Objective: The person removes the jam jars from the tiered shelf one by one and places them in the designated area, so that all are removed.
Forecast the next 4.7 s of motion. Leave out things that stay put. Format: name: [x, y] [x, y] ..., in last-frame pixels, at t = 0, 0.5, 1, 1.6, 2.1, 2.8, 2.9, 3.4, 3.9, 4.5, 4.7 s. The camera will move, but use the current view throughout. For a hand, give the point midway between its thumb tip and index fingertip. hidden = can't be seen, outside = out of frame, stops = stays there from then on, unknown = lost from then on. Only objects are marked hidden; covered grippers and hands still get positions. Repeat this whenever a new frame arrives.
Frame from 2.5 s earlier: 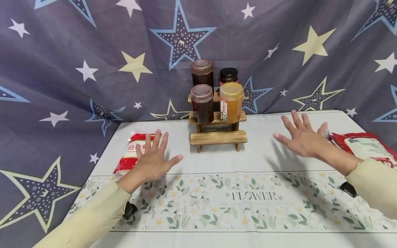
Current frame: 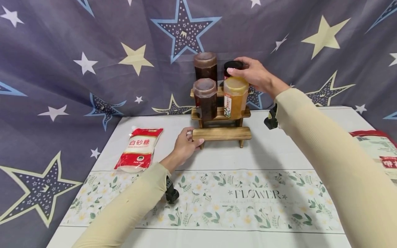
small jam jar with black lid and pink label: [234, 71] [234, 71] [251, 69] [268, 78] [277, 94] [273, 118] [272, 120] [271, 121] stops
right hand: [226, 66] [226, 67] [241, 63] [259, 72] [270, 88] [267, 110] [266, 112] [266, 114] [266, 114] [273, 75] [261, 60]

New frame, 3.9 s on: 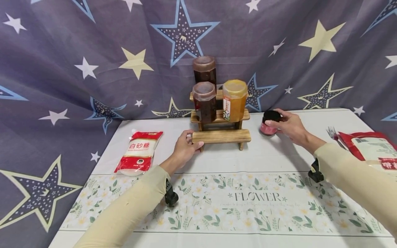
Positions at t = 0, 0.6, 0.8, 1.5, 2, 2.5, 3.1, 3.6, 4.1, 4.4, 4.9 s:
tall dark jam jar: [204, 72] [204, 72] [204, 72] [204, 72] [204, 72] [204, 72] [208, 71] [223, 59] [245, 51] [262, 60] [285, 82]
right hand: [265, 116] [272, 78] [259, 63] [207, 61] [197, 66] [198, 67] [202, 63] [218, 45] [240, 38] [258, 49] [282, 71]

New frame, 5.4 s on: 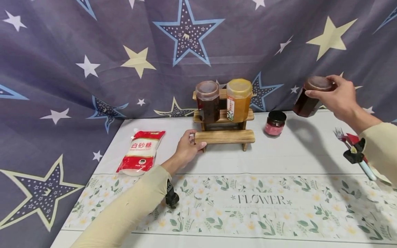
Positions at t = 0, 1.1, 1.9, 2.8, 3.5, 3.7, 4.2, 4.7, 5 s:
tall dark jam jar: [311, 96] [302, 116] [302, 116] [305, 114] stops
yellow jam jar: [239, 101] [239, 101] [239, 101] [239, 101] [239, 101] [238, 101] [239, 101] [244, 98] [261, 99]
right hand: [308, 87] [299, 107] [302, 103] [268, 78] [235, 88] [232, 91] [231, 90] [237, 88] [253, 88]

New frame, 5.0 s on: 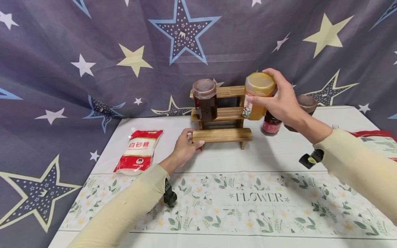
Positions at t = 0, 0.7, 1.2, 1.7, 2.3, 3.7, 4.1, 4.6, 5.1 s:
yellow jam jar: [257, 96] [280, 116] [282, 132] stops
tall dark jam jar: [205, 100] [205, 100] [205, 100] [205, 100] [205, 100] [205, 100] [205, 100] [208, 102] [226, 102]
right hand: [250, 85] [275, 105] [278, 121] [278, 125] [278, 125] [204, 88] [198, 92] [201, 93] [217, 94]

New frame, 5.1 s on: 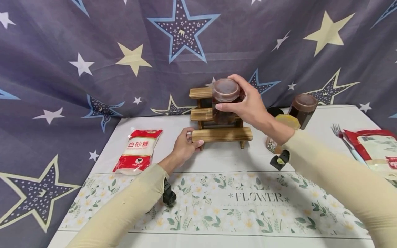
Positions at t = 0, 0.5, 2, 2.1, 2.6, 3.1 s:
tall dark jam jar: [226, 101] [246, 102] [323, 104] [323, 107] [315, 127] [315, 130]
right hand: [217, 93] [241, 94] [317, 97] [316, 100] [309, 118] [309, 123]

